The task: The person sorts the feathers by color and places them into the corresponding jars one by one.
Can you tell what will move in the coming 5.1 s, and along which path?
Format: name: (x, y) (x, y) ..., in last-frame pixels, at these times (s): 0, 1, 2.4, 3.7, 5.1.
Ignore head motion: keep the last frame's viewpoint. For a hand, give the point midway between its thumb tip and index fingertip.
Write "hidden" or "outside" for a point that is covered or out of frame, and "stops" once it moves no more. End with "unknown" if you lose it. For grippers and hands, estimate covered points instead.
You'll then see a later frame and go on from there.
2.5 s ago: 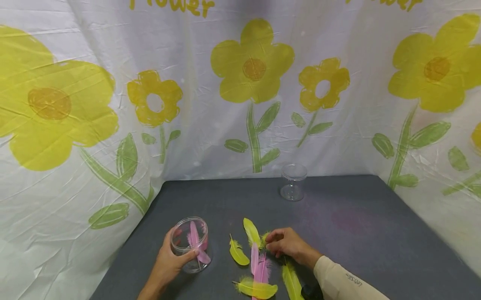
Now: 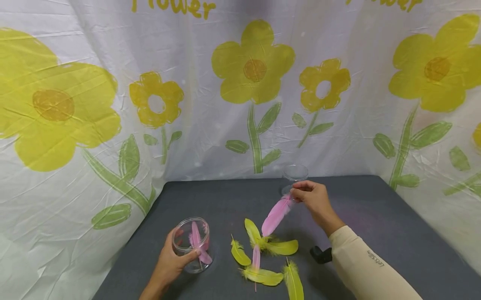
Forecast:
broad pink feather: (276, 216) (230, 193) (196, 229) (197, 242) hidden
right hand: (286, 188) (245, 167) (206, 198) (195, 221) (244, 187)

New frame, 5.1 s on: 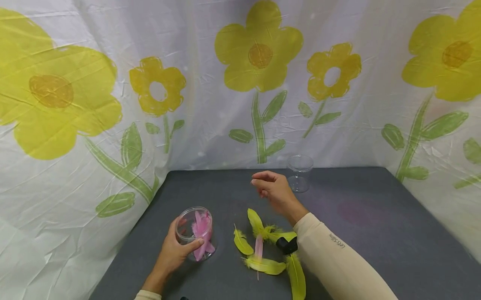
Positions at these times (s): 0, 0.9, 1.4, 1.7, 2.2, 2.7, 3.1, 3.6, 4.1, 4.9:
narrow pink feather: (259, 249) (259, 249) (259, 249) (259, 249) (259, 249) (259, 249) (260, 252) (259, 253) (260, 249) (269, 216)
broad yellow feather: (266, 266) (266, 266) (266, 266) (266, 266) (266, 266) (266, 266) (266, 266) (266, 266) (265, 264) (267, 248)
right hand: (248, 179) (252, 212) (254, 224) (254, 230) (254, 230) (253, 229) (252, 231) (254, 236) (255, 233) (268, 200)

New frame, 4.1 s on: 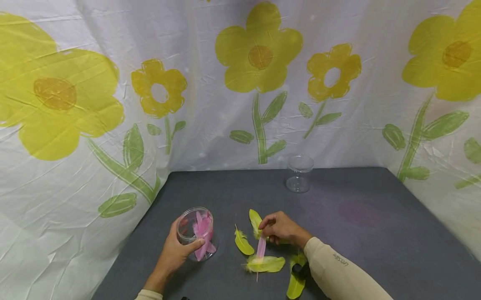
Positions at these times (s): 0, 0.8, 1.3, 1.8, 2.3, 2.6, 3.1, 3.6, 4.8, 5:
narrow pink feather: (261, 249) (269, 217) (268, 194) (249, 181) (227, 186) (216, 194) (203, 217) (202, 228) hidden hidden
broad yellow feather: (266, 264) (268, 247) stops
right hand: (256, 233) (269, 200) (270, 178) (254, 166) (231, 170) (219, 178) (204, 200) (199, 211) (227, 200) (244, 194)

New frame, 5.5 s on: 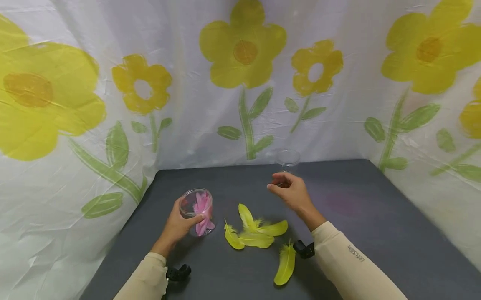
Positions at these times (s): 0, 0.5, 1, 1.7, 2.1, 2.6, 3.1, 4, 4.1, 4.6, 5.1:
clear plastic jar with pink feathers: (197, 212) (208, 198) (212, 188) (214, 183) stops
clear plastic jar for yellow feathers: (287, 164) (287, 164) (287, 164) (287, 164) (287, 164) (284, 164) (283, 165) (291, 177) (293, 179) (302, 194) (308, 209)
left hand: (191, 204) (201, 190) (205, 180) (207, 177) unknown
right hand: (265, 181) (291, 184) (304, 184) (298, 164) (290, 162) (285, 158) (282, 157) (292, 169) (294, 172) (306, 188) (313, 203)

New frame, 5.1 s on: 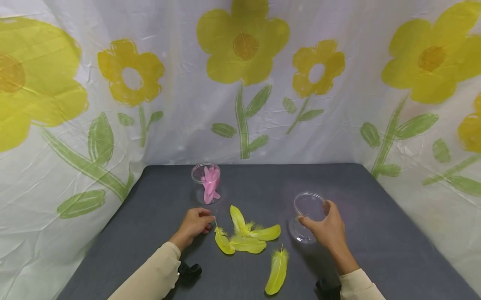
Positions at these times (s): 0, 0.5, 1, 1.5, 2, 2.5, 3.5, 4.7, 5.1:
clear plastic jar for yellow feathers: (308, 217) (311, 228) stops
small curved yellow feather: (223, 242) (223, 242) (224, 242) (223, 220) (258, 205) (298, 210) hidden (308, 244) (308, 244)
left hand: (210, 216) (214, 217) (214, 218) (208, 198) (239, 183) (278, 184) (309, 210) (243, 191) (228, 199)
right hand: (309, 208) (312, 219) stops

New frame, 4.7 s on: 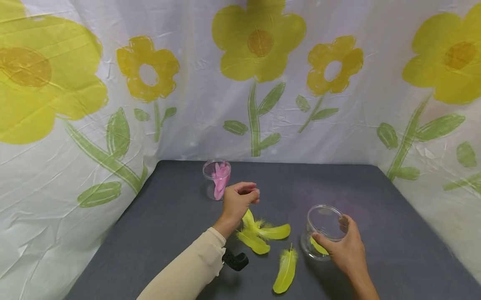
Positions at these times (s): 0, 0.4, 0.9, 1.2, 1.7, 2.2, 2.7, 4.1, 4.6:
broad yellow feather: (254, 242) (254, 242) (254, 242) (254, 242) (254, 242) (252, 244) (254, 244) (307, 214) (326, 225)
left hand: (254, 188) (238, 196) (229, 213) (230, 218) (231, 222) (232, 226) (233, 227) (280, 187) (302, 194)

